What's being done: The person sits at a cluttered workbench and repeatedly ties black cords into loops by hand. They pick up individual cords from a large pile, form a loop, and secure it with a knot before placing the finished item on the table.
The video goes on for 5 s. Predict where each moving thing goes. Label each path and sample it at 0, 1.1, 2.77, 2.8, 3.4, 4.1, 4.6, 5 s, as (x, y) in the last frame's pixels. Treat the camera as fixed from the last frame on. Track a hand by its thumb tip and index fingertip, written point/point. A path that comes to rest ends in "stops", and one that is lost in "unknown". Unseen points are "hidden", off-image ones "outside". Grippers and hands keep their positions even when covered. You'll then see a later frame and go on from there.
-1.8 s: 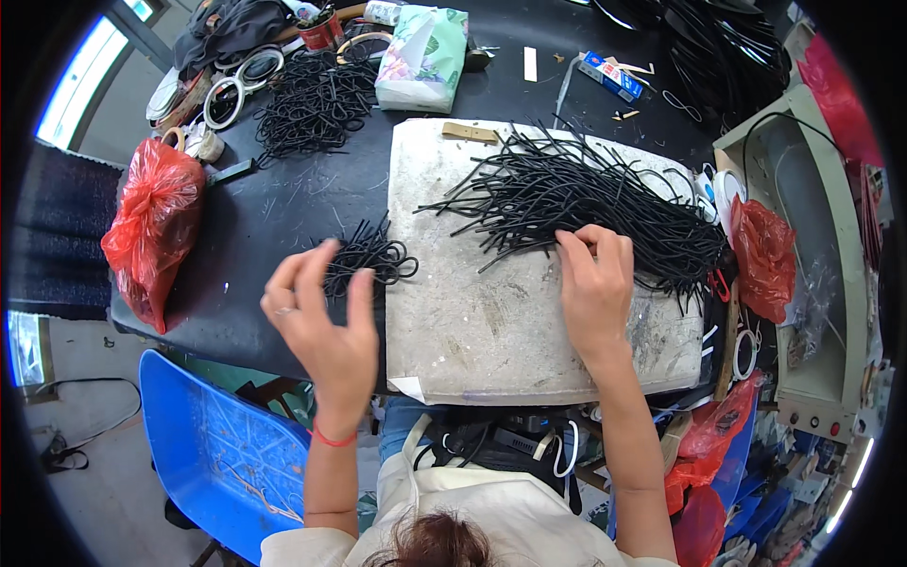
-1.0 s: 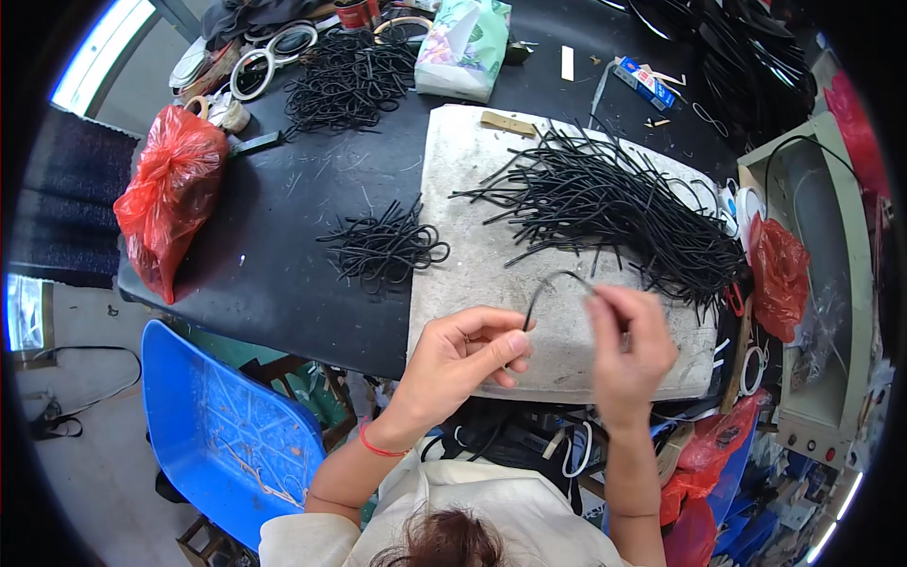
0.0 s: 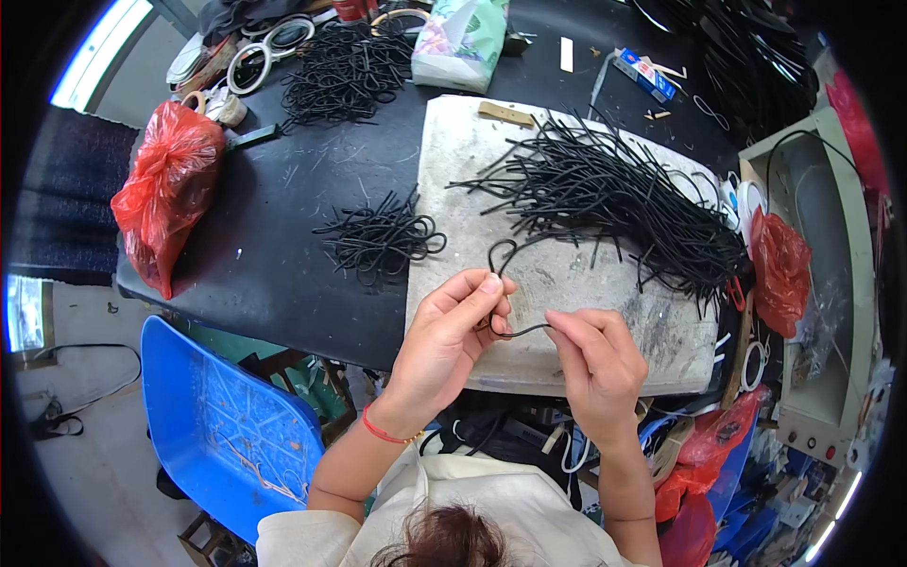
black cord: (495, 305) (549, 325) (550, 332) (550, 331) (553, 331) (568, 340) (548, 316) (542, 316)
left hand: (494, 282)/(511, 286) (528, 340)/(544, 332) (536, 349)/(531, 298) (537, 349)/(534, 300) (541, 344)/(545, 328) (551, 362)/(552, 346) (540, 326)/(543, 323) (536, 319)/(535, 327)
right hand: (555, 332)/(557, 310) (577, 315)/(576, 299) (570, 291)/(564, 292) (569, 291)/(565, 292) (584, 283)/(580, 293) (578, 306)/(585, 330) (560, 329)/(552, 318) (555, 339)/(544, 321)

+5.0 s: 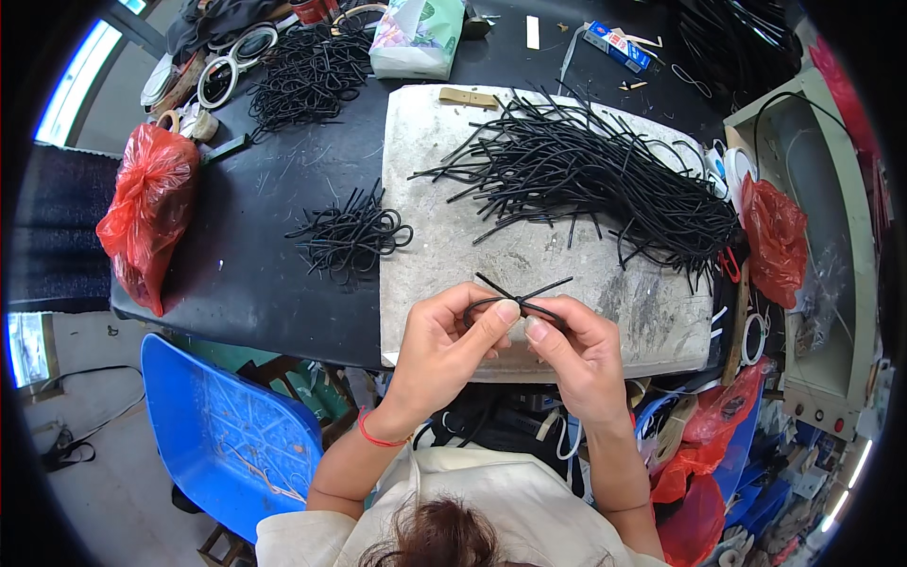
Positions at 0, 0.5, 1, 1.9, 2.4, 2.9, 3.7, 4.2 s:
black cord: (519, 302) (513, 283) (536, 327) (525, 316) (517, 311) (510, 324) (504, 317) (514, 318)
left hand: (512, 305)/(513, 313) (510, 286)/(528, 283) (534, 331)/(543, 339) (515, 323)/(516, 308) (485, 302)/(510, 305) (502, 322)/(507, 339) (489, 326)/(490, 321) (502, 324)/(502, 323)
right hand: (534, 325)/(522, 307) (570, 316)/(568, 297) (559, 291)/(537, 301) (538, 299)/(538, 307) (583, 289)/(530, 302) (524, 325)/(528, 321) (505, 325)/(507, 320) (527, 306)/(521, 321)

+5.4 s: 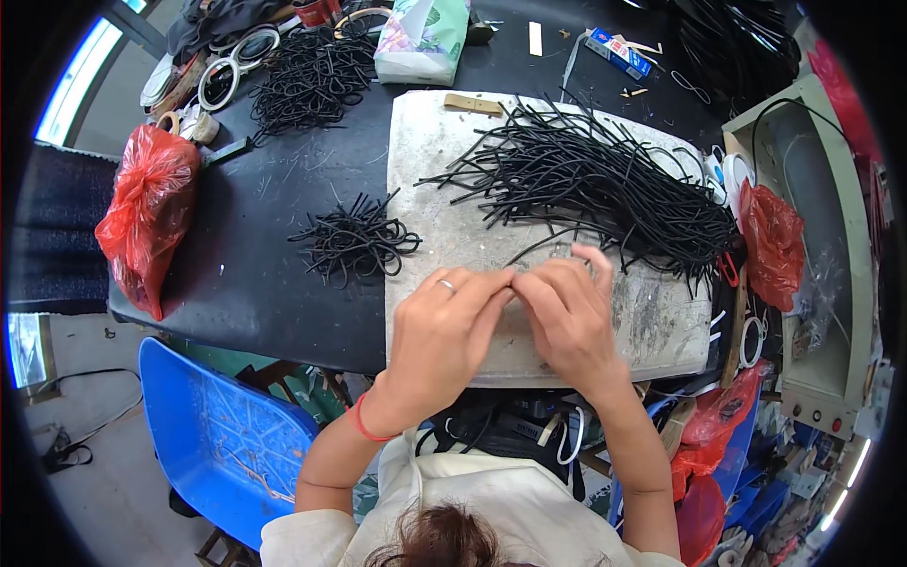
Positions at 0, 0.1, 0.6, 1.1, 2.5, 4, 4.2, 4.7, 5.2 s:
black cord: (512, 288) (523, 291) (536, 264) (485, 286) (516, 308) (517, 302) (515, 330) (541, 333) (525, 315)
left hand: (493, 299)/(499, 276) (484, 311)/(487, 293) (492, 306)/(503, 306) (494, 292)/(505, 286) (508, 315)/(517, 313) (512, 318)/(499, 295) (517, 336)/(504, 296) (531, 348)/(530, 350) (514, 337)/(521, 336)
right hand: (529, 293)/(528, 277) (536, 297)/(538, 283) (559, 272)/(570, 252) (520, 316)/(497, 272) (535, 321)/(537, 305) (526, 312)/(531, 301) (528, 317)/(531, 307) (554, 291)/(547, 304) (551, 302)/(540, 300)

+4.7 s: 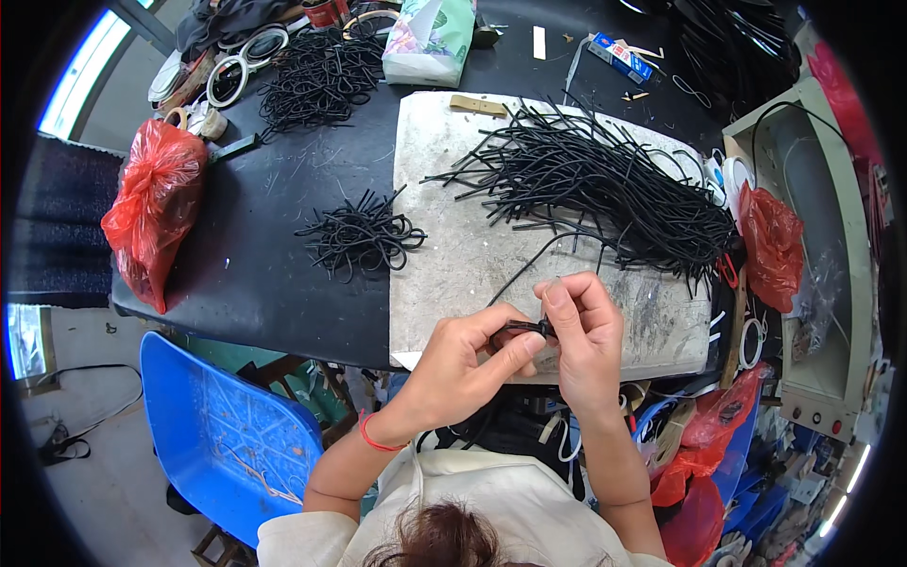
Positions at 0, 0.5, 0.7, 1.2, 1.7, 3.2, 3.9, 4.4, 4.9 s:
black cord: (543, 327) (527, 310) (526, 313) (529, 298) (531, 323) (535, 305) (530, 319) (538, 316) (515, 310)
left hand: (533, 342)/(532, 344) (517, 330)/(524, 331) (520, 327)/(521, 325) (517, 307)/(522, 295) (526, 331)/(534, 326) (518, 320)/(521, 315) (523, 330)/(521, 329) (523, 334)/(525, 320) (492, 307)/(512, 294)
right hand: (556, 286)/(549, 299) (553, 297)/(542, 296) (543, 314)/(536, 310) (543, 321)/(531, 312) (544, 306)/(529, 298) (547, 317)/(541, 311) (554, 326)/(539, 321) (555, 291)/(550, 317) (578, 287)/(531, 305)

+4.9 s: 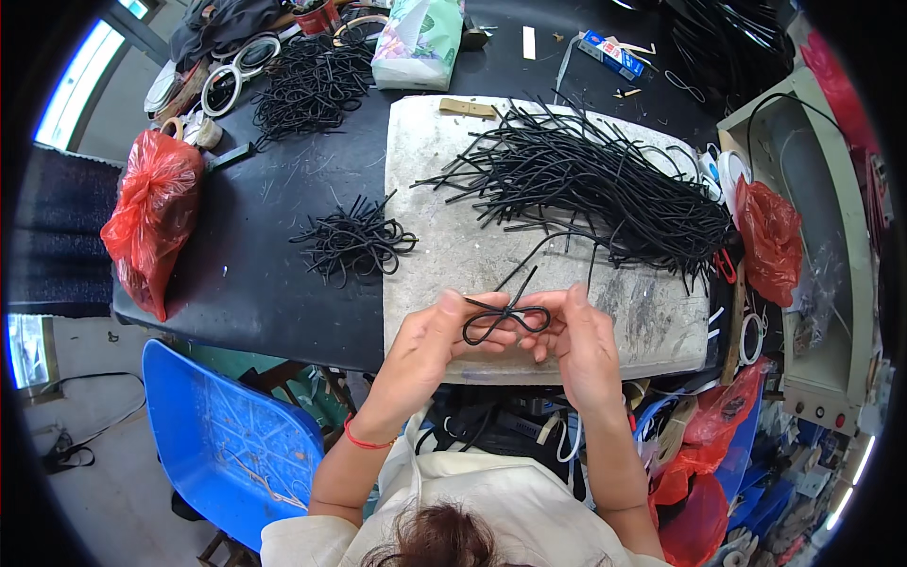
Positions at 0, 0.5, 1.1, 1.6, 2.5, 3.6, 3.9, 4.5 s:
black cord: (561, 232) (535, 252) (519, 300) (490, 285) (467, 278) (500, 301) stops
left hand: (484, 309)/(505, 296) (393, 259)/(389, 225) (483, 336)/(494, 318) (481, 306)/(490, 287) (460, 283)/(476, 278) (492, 313)/(508, 291) (494, 310)/(504, 292) (496, 317)/(477, 281)
right hand: (571, 287)/(525, 306) (560, 259)/(551, 235) (554, 313)/(537, 276) (515, 304)/(516, 282) (514, 323)/(503, 299) (539, 310)/(533, 294) (509, 355)/(496, 330) (512, 308)/(523, 308)

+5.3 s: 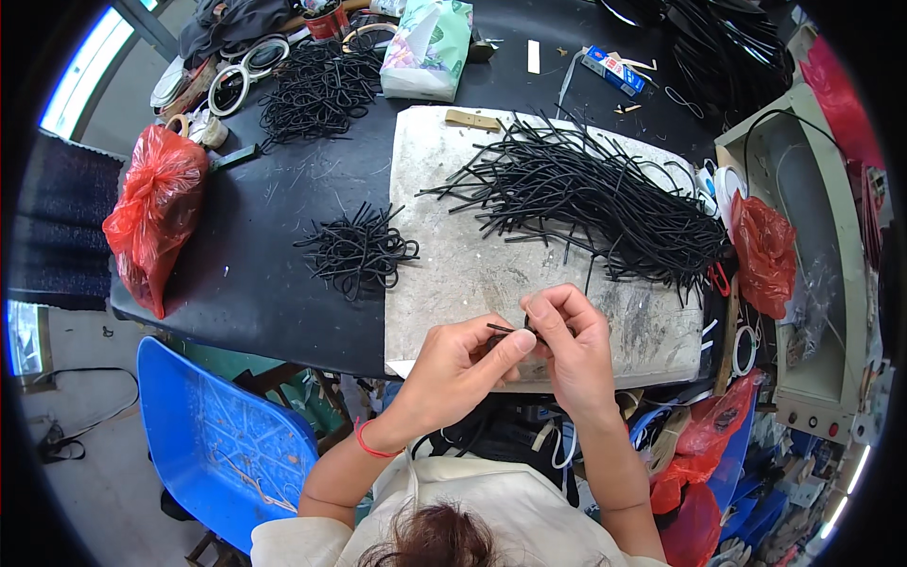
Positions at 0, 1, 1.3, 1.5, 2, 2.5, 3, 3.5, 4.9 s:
black cord: (526, 330) (525, 305) (514, 298) (525, 311) (524, 317) (537, 329) (535, 318) (520, 323) hidden
left hand: (523, 344)/(520, 350) (512, 329)/(515, 310) (521, 309)/(529, 289) (524, 322)/(537, 312) (518, 323)/(528, 313) (530, 341)/(536, 342) (519, 333)/(520, 320) (506, 336)/(509, 327) (497, 323)/(511, 317)
right hand: (542, 296)/(534, 303) (546, 273)/(542, 302) (554, 283)/(549, 274) (536, 299)/(523, 293) (563, 273)/(534, 288) (538, 318)/(545, 327) (555, 296)/(542, 326) (558, 305)/(531, 325) (556, 295)/(562, 268)

